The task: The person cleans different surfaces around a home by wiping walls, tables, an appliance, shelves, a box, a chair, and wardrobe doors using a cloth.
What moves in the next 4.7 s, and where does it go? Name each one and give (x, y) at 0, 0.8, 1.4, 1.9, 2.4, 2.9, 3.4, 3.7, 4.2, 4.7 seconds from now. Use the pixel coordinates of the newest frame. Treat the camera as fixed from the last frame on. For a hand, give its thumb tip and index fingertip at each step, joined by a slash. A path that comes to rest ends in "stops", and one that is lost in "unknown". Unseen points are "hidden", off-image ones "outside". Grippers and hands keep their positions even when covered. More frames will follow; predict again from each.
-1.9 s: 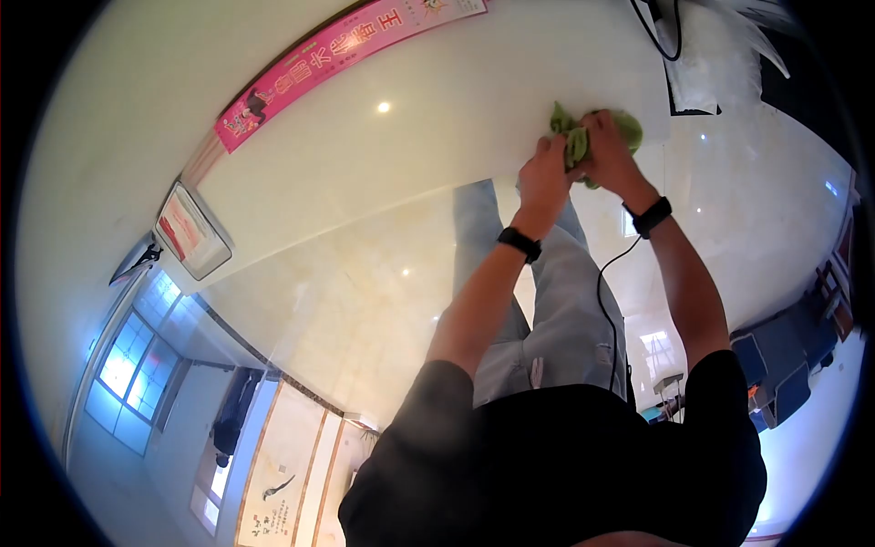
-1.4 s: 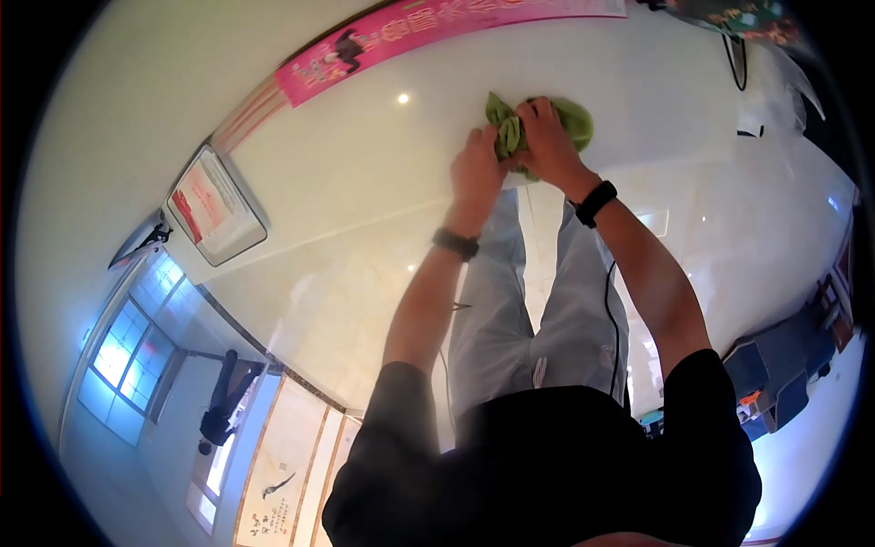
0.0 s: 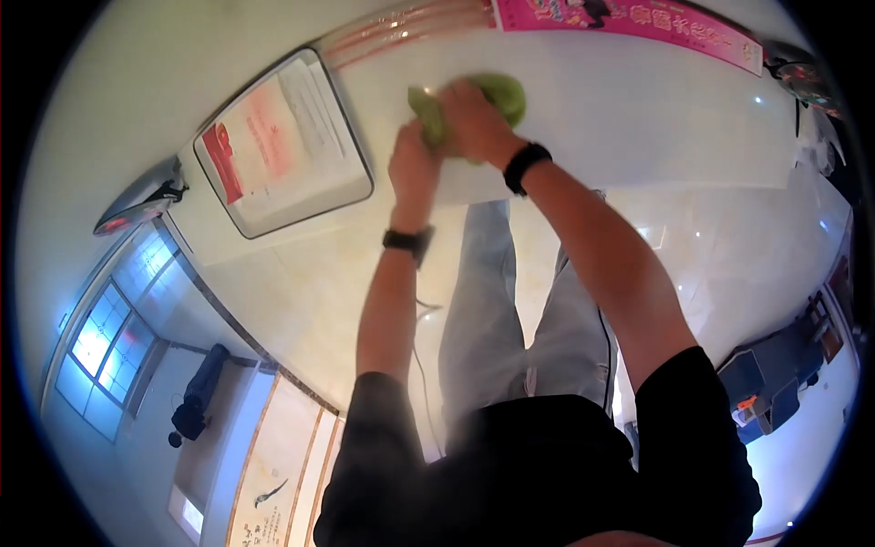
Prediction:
green cleaning cloth: (454, 109) (565, 261) hidden hidden hidden hidden hidden (96, 272) (236, 338) (245, 338)
left hand: (445, 140)/(427, 128) (551, 245)/(550, 240) unknown
right hand: (442, 128)/(442, 103) (551, 259)/(554, 243) unknown

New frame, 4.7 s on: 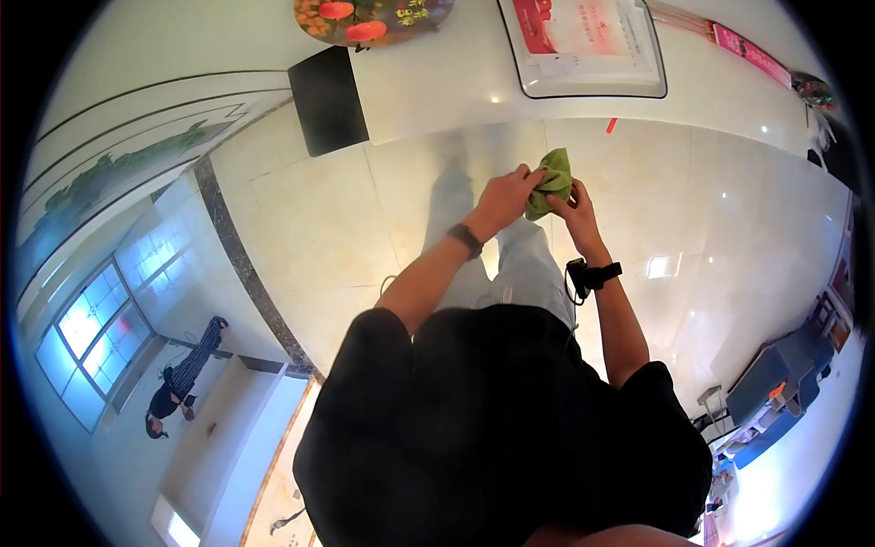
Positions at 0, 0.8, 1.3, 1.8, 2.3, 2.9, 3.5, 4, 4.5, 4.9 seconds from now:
green cleaning cloth: (551, 182) (396, 111) (434, 90) (393, 118) (429, 75) (375, 122) (323, 113) (346, 108) (322, 94) (348, 95)
left hand: (529, 196)/(542, 174) (379, 124)/(375, 115) (413, 96)/(414, 87) (382, 132)/(375, 127) (419, 88)/(413, 79) (363, 135)/(361, 123) (314, 120)/(310, 113) (334, 116)/(335, 107) (315, 101)/(311, 93) (335, 102)/(337, 95)
right hand: (551, 196)/(559, 175) (398, 119)/(385, 105) (441, 98)/(438, 81) (392, 125)/(384, 111) (433, 80)/(426, 65) (381, 132)/(377, 115) (328, 118)/(322, 105) (350, 118)/(349, 104) (323, 99)/(322, 90) (350, 104)/(353, 91)

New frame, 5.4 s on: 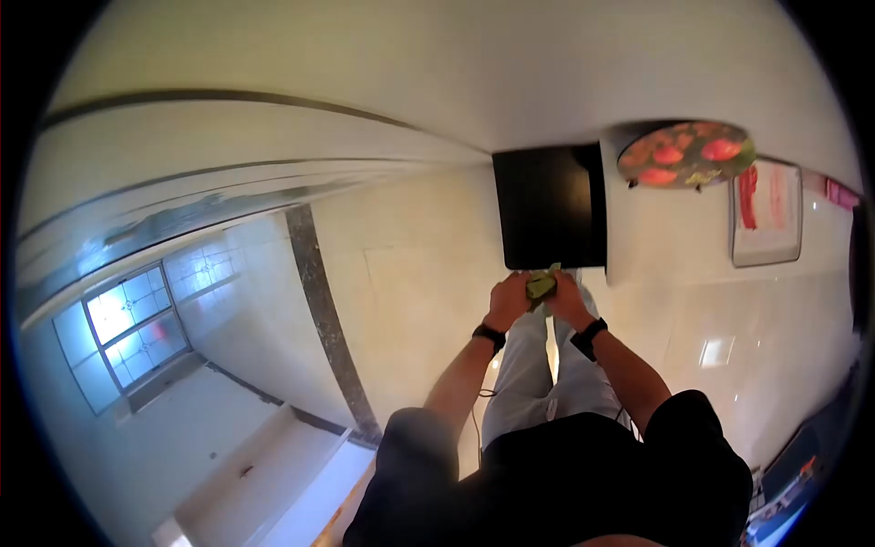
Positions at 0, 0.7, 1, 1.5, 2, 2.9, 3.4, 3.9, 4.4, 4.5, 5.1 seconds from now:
green cleaning cloth: (541, 286) (94, 282) (120, 233) (82, 272) (118, 255) (102, 262) (119, 259) (95, 273) (125, 264) (114, 271) (138, 260)
left hand: (532, 294)/(528, 278) (139, 323)/(60, 295) (138, 239)/(103, 230) (92, 273)/(74, 272) (125, 260)/(106, 256) (103, 268)/(89, 263) (123, 261)/(110, 258) (98, 274)/(86, 274) (127, 269)/(115, 264) (119, 275)/(107, 273) (137, 264)/(131, 261)
right hand: (542, 294)/(549, 278) (149, 281)/(65, 228) (133, 239)/(105, 223) (91, 277)/(74, 266) (131, 260)/(114, 244) (114, 254)/(104, 248) (126, 263)/(116, 254) (101, 272)/(92, 267) (132, 264)/(123, 256) (122, 272)/(112, 267) (145, 259)/(139, 252)

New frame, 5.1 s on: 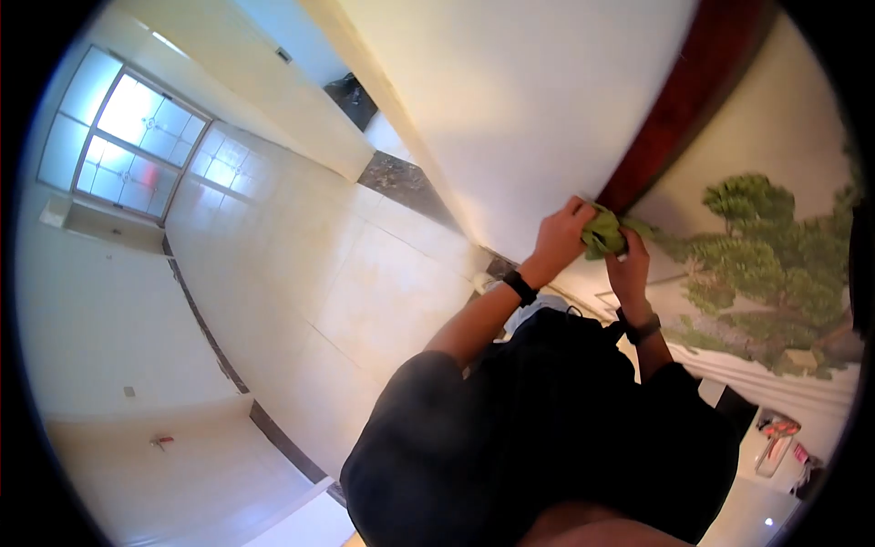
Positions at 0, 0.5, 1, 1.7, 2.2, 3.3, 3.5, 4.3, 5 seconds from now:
green cleaning cloth: (604, 232) (567, 172) (443, 139) (323, 97) (252, 78) (263, 45) (255, 36) (254, 36) (264, 50)
left hand: (588, 229)/(594, 214) (533, 163)/(541, 140) (409, 132)/(411, 122) (314, 105)/(315, 88) (253, 89)/(246, 82) (262, 52)/(253, 45) (256, 43)/(247, 37) (254, 41)/(244, 36) (264, 56)/(256, 51)
right hand: (609, 248)/(618, 228) (555, 189)/(586, 182) (459, 160)/(477, 146) (330, 105)/(332, 93) (261, 78)/(251, 71) (268, 49)/(263, 40) (260, 38)/(254, 29) (257, 38)/(255, 30) (268, 51)/(268, 45)

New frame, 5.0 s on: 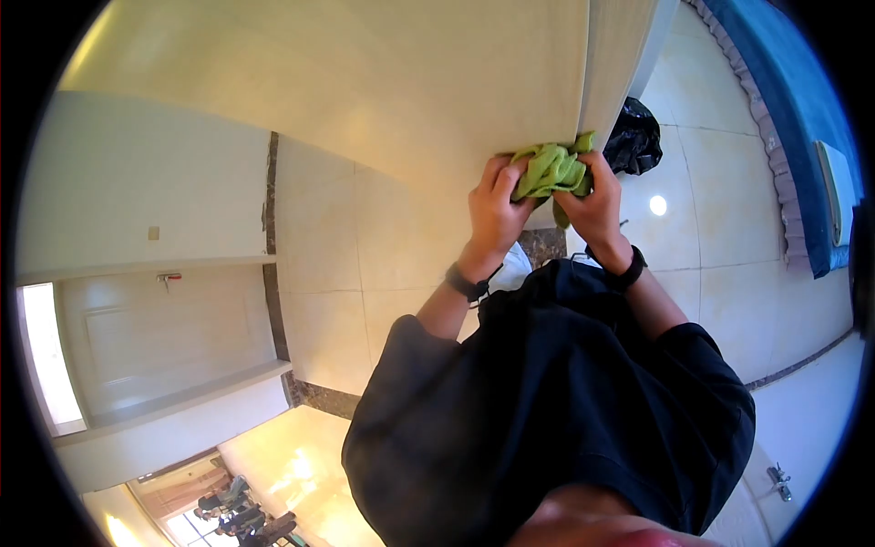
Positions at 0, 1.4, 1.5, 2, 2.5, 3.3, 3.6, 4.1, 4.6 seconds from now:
green cleaning cloth: (552, 172) (599, 162) (617, 163) (707, 82) (701, 1) hidden outside outside outside
left hand: (534, 188)/(528, 159) (586, 167)/(582, 150) (600, 175)/(596, 158) (713, 105)/(699, 72) (691, 7)/outside unknown
right hand: (557, 185)/(574, 162) (606, 176)/(617, 144) (630, 175)/(635, 135) (713, 97)/(712, 70) (712, 17)/(712, 3) unknown

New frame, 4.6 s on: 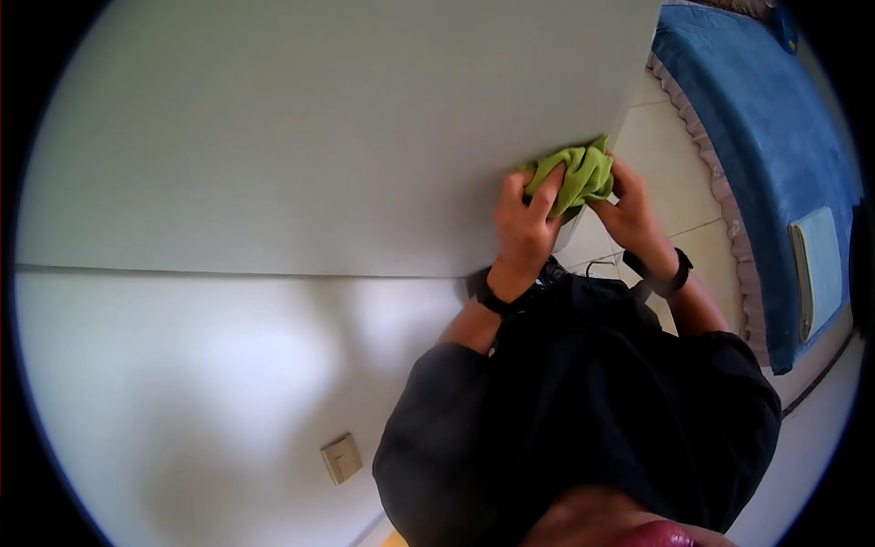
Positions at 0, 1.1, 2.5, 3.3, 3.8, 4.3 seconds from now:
green cleaning cloth: (574, 176) (508, 191) (602, 131) (538, 29) outside outside
left hand: (562, 193)/(561, 163) (496, 210)/(484, 175) (635, 151)/(604, 134) (561, 49)/(545, 37) outside outside
right hand: (583, 192)/(581, 155) (528, 213)/(533, 182) (604, 132)/(585, 123) (554, 30)/(536, 19) outside outside

